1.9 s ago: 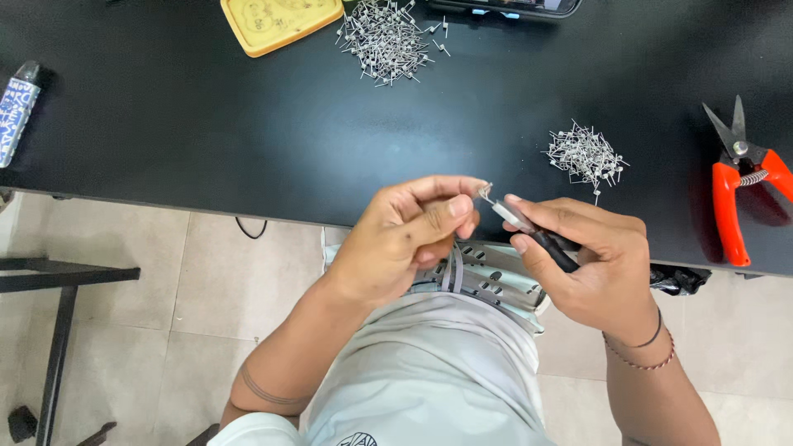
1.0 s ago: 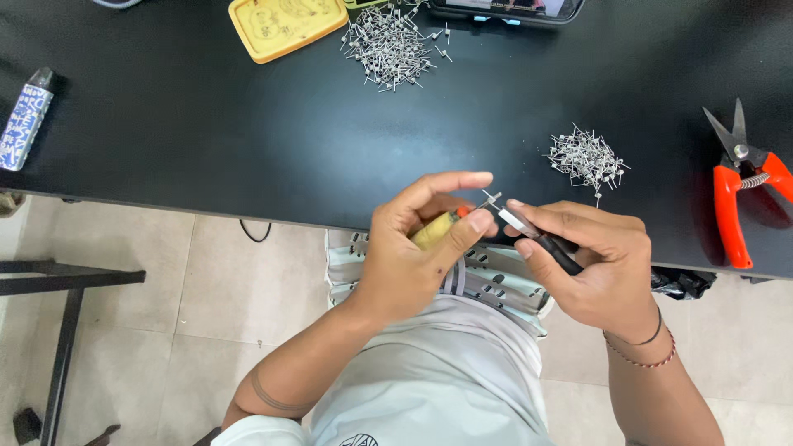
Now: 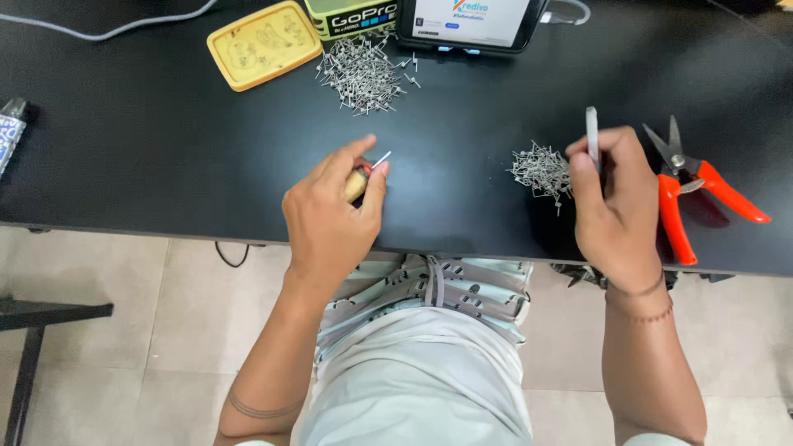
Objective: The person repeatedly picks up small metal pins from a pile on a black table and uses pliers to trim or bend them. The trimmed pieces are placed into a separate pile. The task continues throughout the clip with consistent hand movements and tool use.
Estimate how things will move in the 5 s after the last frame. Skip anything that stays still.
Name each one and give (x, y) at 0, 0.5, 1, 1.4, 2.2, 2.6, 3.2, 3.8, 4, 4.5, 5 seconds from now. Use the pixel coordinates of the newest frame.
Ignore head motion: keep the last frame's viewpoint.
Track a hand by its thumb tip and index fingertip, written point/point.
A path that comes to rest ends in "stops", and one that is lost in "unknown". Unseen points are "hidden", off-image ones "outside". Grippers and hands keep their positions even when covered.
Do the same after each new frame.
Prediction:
black-handled pliers: (593, 151) (600, 211) (617, 218) (560, 229) (495, 246) (495, 246) (499, 245) (489, 239) (487, 239) (489, 237) (494, 240)
wooden-handled winding tool: (359, 178) (363, 181) (410, 225) (450, 258) (404, 234) (406, 232) (398, 227) (405, 226) (406, 227) (407, 226) (414, 219)
small coiled metal pin: (558, 206) (558, 206) (559, 205) (502, 231) (446, 213) (448, 213) (439, 206) (441, 198) stops
left hand: (379, 165)/(373, 140) (388, 167)/(387, 157) (443, 221)/(449, 192) (488, 249)/(498, 224) (437, 222)/(441, 213) (440, 218)/(442, 235) (429, 208)/(434, 192) (439, 222)/(441, 199) (440, 219)/(442, 198) (441, 219)/(445, 198) (438, 203)/(438, 189)
right hand: (582, 153)/(574, 156) (579, 213)/(580, 217) (568, 207)/(570, 209) (490, 239)/(512, 233) (475, 245)/(473, 214) (477, 248)/(474, 218) (479, 248)/(478, 213) (469, 235)/(471, 207) (470, 249)/(458, 215) (470, 240)/(469, 209) (477, 247)/(473, 214)

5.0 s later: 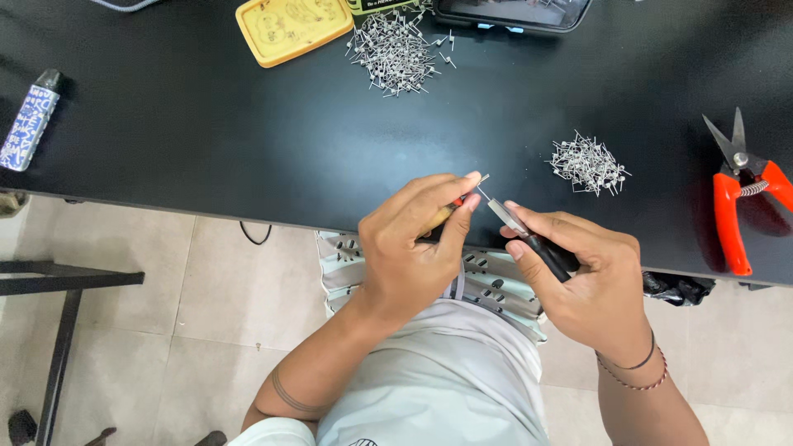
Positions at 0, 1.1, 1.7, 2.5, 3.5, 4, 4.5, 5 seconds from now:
black-handled pliers: (529, 238) (539, 242) (543, 242) (569, 247) (646, 220) (632, 221) (575, 238) (544, 243)
wooden-handled winding tool: (445, 212) (441, 232) (448, 230) (437, 216) (406, 171) (491, 259) (459, 231) (439, 223)
small coiled metal pin: (478, 186) (491, 203) (499, 202) (489, 192) hidden hidden hidden hidden
small coiled metal pin: hidden hidden hidden hidden (617, 206) (558, 221) (515, 206) (489, 201)
left hand: (471, 195)/(473, 180) (475, 216)/(490, 203) (480, 213)/(493, 204) (475, 198)/(485, 191) (430, 155)/(428, 145) (525, 256)/(548, 223) (500, 218)/(514, 201) (482, 211)/(485, 199)
right hand: (509, 244)/(508, 209) (515, 243)/(512, 212) (521, 242)/(516, 211) (548, 248)/(551, 210) (628, 214)/(625, 213) (558, 223)/(576, 219) (522, 239)/(550, 213) (515, 242)/(521, 201)

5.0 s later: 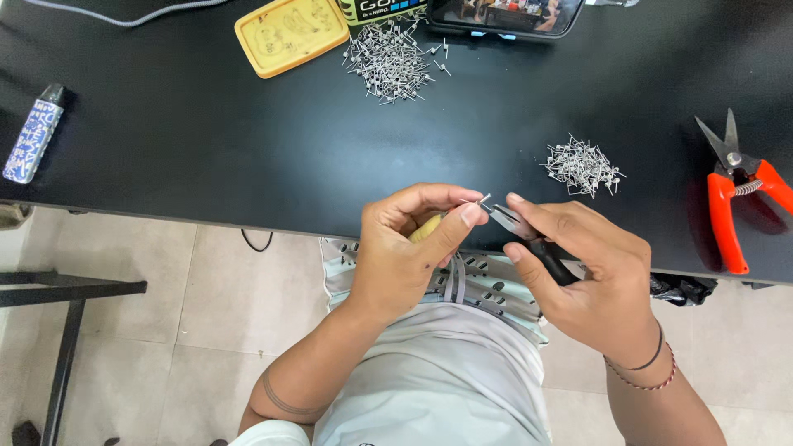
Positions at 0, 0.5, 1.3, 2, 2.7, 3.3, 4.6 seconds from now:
black-handled pliers: (535, 243) (530, 245) (529, 239) (527, 236) (533, 244) (536, 246) (557, 249)
wooden-handled winding tool: (432, 224) (433, 222) (429, 215) (440, 208) (439, 240) (441, 248) (434, 229)
small coiled metal pin: (481, 202) (480, 204) (470, 186) (473, 181) (477, 205) (484, 213) (484, 207)
left hand: (474, 212)/(478, 200) (472, 208)/(470, 223) (468, 212)/(471, 189) (464, 191)/(470, 178) (454, 213)/(477, 206) (467, 225)/(483, 216) (471, 211)/(480, 206)
right hand: (508, 242)/(513, 202) (507, 252)/(508, 210) (507, 237)/(509, 202) (507, 242)/(505, 208) (511, 249)/(506, 216) (514, 251)/(509, 219) (535, 254)/(532, 215)

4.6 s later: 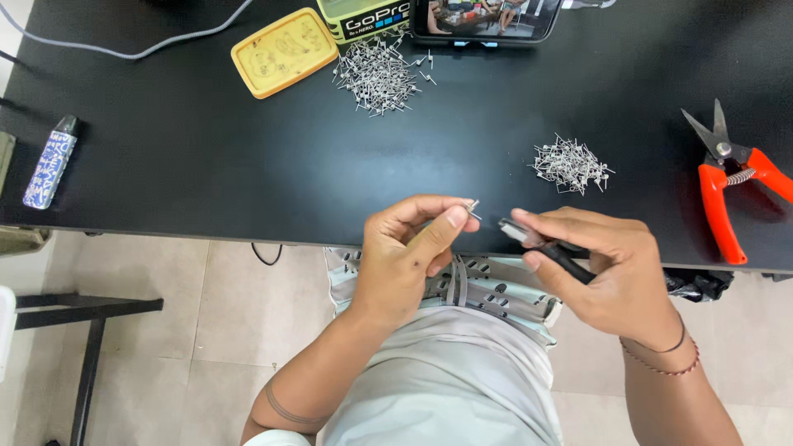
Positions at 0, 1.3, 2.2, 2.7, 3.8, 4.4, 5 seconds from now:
black-handled pliers: (546, 247) (647, 214) (514, 234) (517, 240) (512, 236) (517, 235) (531, 241)
wooden-handled winding tool: (425, 233) (469, 248) (414, 229) (421, 225) (421, 223) (433, 215) (439, 245)
small coiled metal pin: hidden (575, 202) (461, 200) (472, 204) (462, 194) (465, 187) (477, 205)
left hand: (459, 214)/(469, 208) (506, 237)/(521, 209) (452, 206)/(459, 201) (462, 208)/(466, 228) (458, 215)/(462, 193) (456, 194)/(459, 184) (457, 216)/(478, 206)
right hand: (526, 253)/(520, 215) (583, 203)/(589, 209) (498, 238)/(495, 199) (496, 243)/(496, 207) (490, 235)/(493, 202) (501, 243)/(496, 209) (512, 243)/(508, 215)

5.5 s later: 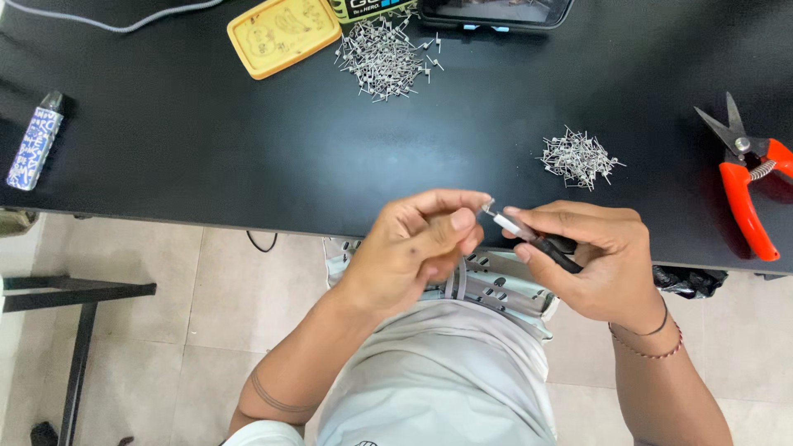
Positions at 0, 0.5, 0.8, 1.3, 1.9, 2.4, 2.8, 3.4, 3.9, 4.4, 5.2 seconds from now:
black-handled pliers: (537, 242) (537, 237) (536, 238) (549, 239) (656, 173) (673, 165) (649, 212) (599, 223) (537, 238) (533, 240) (539, 234)
wooden-handled winding tool: (442, 239) (443, 222) (437, 227) (428, 220) (381, 167) (425, 201) (496, 241) (478, 243) (430, 221) (434, 224) (427, 217)
small coiled metal pin: hidden hidden hidden hidden (619, 161) (629, 155) (577, 199) (535, 214) (478, 194) (483, 201) (477, 188)
left hand: (468, 220)/(487, 207) (481, 215)/(483, 196) (475, 216)/(485, 201) (465, 199)/(476, 194) (408, 149)/(379, 97) (457, 189)/(450, 158) (535, 236)/(551, 201) (518, 235)/(529, 202) (470, 204)/(476, 192) (472, 207)/(484, 199) (463, 195)/(480, 181)
right hand: (514, 244)/(512, 215) (515, 240)/(513, 211) (515, 240)/(512, 211) (526, 243)/(524, 208) (634, 172)/(660, 201) (644, 158)/(646, 164) (575, 203)/(589, 201) (526, 221)/(544, 213) (517, 242)/(512, 197) (509, 241)/(511, 203) (518, 236)/(520, 198)

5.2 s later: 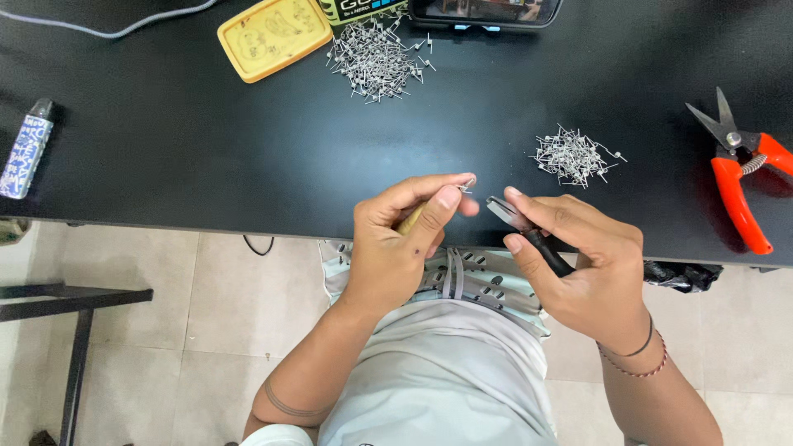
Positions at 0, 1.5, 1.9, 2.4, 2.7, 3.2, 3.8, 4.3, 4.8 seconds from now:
black-handled pliers: (529, 232) (534, 227) (544, 233) (543, 238) (540, 237) (544, 243) (545, 241) (546, 240) (543, 233)
wooden-handled winding tool: (416, 217) (440, 202) (453, 217) (443, 226) (450, 233) (446, 234) (454, 249) (441, 226) (432, 222)
small coiled metal pin: (466, 187) (477, 176) (492, 186) (490, 199) (492, 196) (492, 208) (496, 207) (493, 201) (478, 196)
left hand: (452, 194)/(469, 180) (469, 193)/(474, 174) (480, 199)/(488, 193) (487, 221)/(481, 187) (483, 208)/(487, 196) (487, 224)/(488, 187) (475, 216)/(491, 211) (482, 206)/(491, 201) (470, 206)/(475, 197)
right hand: (508, 234)/(510, 196) (514, 234)/(511, 196) (524, 238)/(515, 202) (522, 242)/(516, 211) (519, 242)/(513, 208) (521, 246)/(518, 214) (522, 245)/(519, 213) (526, 245)/(521, 210) (522, 237)/(521, 199)

